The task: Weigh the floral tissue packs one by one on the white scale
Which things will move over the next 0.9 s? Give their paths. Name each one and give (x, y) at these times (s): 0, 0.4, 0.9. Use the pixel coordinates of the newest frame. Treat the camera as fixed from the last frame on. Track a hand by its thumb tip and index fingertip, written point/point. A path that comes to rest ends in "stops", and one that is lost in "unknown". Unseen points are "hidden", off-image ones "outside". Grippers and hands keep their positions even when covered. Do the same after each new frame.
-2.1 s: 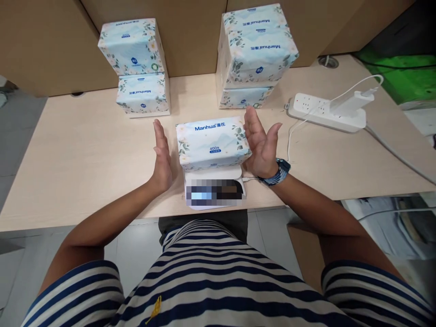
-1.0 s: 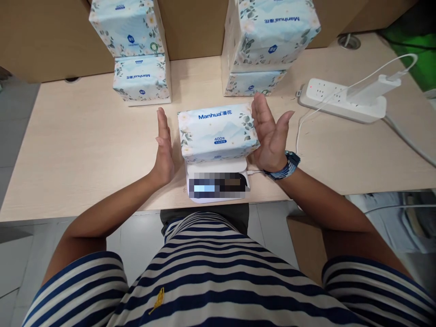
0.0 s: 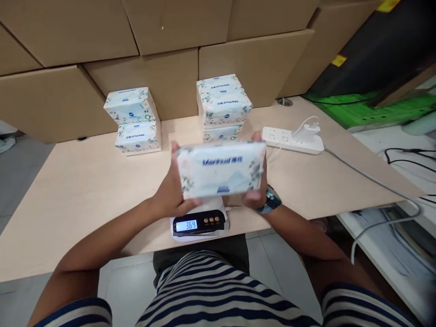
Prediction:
floral tissue pack: (221, 169) (232, 145) (225, 145)
left hand: (203, 205)/(177, 143) (220, 155)/(214, 134) (209, 150)/(211, 141)
right hand: (256, 183)/(258, 127) (241, 138)/(250, 125) (224, 156)/(234, 135)

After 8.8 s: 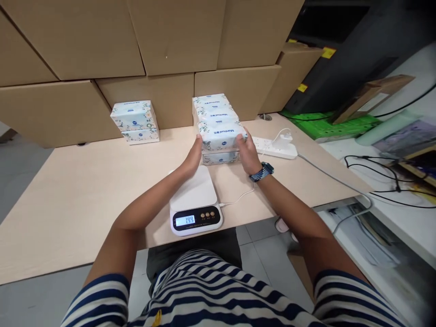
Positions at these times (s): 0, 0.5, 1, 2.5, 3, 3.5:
floral tissue pack: (134, 116) (134, 116) (134, 116) (193, 172) (194, 172) (194, 182)
right hand: (233, 138)/(236, 122) (229, 144)/(234, 127) (217, 120)/(233, 86) (220, 183)/(211, 155) unknown

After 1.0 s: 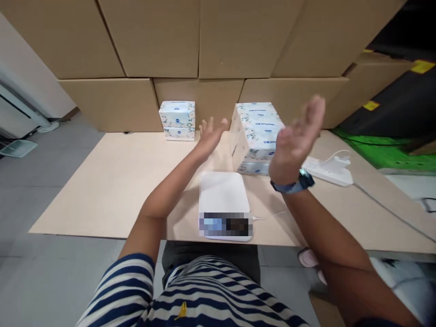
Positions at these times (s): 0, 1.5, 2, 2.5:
floral tissue pack: (177, 114) (231, 174) (231, 175) (231, 184)
left hand: (225, 117)/(213, 115) (204, 165)/(216, 169) (198, 170)/(221, 166) (178, 172)/(197, 170)
right hand: (277, 124)/(305, 89) (265, 191)/(252, 160) unknown

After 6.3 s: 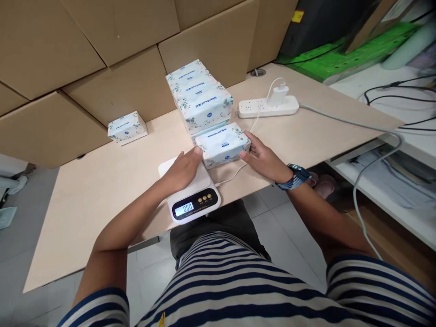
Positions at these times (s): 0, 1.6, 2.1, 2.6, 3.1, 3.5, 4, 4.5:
floral tissue pack: (127, 128) (127, 128) (127, 128) (35, 91) (174, 171) (182, 172) stops
left hand: (201, 145)/(208, 145) (121, 129)/(121, 129) unknown
right hand: (238, 154)/(239, 129) (143, 146)/(143, 94) (134, 115)/(143, 120) (12, 47)/(35, 31) (195, 190)/(189, 163) (198, 187)/(192, 163) (206, 180)/(199, 150) (208, 180)/(195, 154)

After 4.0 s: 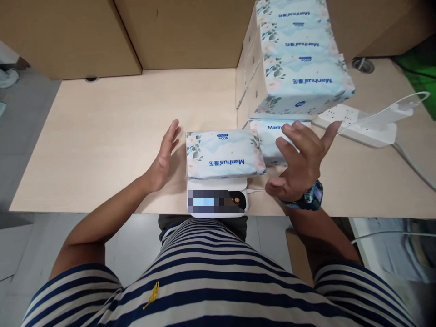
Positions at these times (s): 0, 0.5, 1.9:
left hand: (158, 162)/(177, 120) (193, 199)/(179, 135) (197, 194)/(184, 128)
right hand: (256, 184)/(257, 139) (258, 185)/(262, 146) (268, 195)/(268, 142)

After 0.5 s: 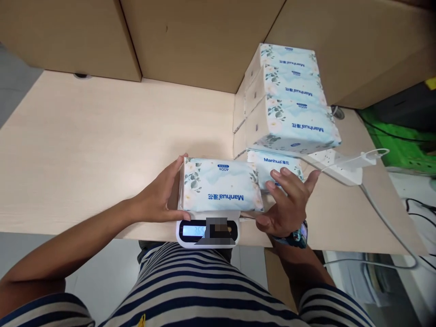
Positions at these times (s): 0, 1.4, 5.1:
floral tissue pack: (221, 185) (227, 179) (288, 163)
right hand: (256, 221)/(265, 184) (266, 234)/(268, 178) (365, 179)/(337, 151)

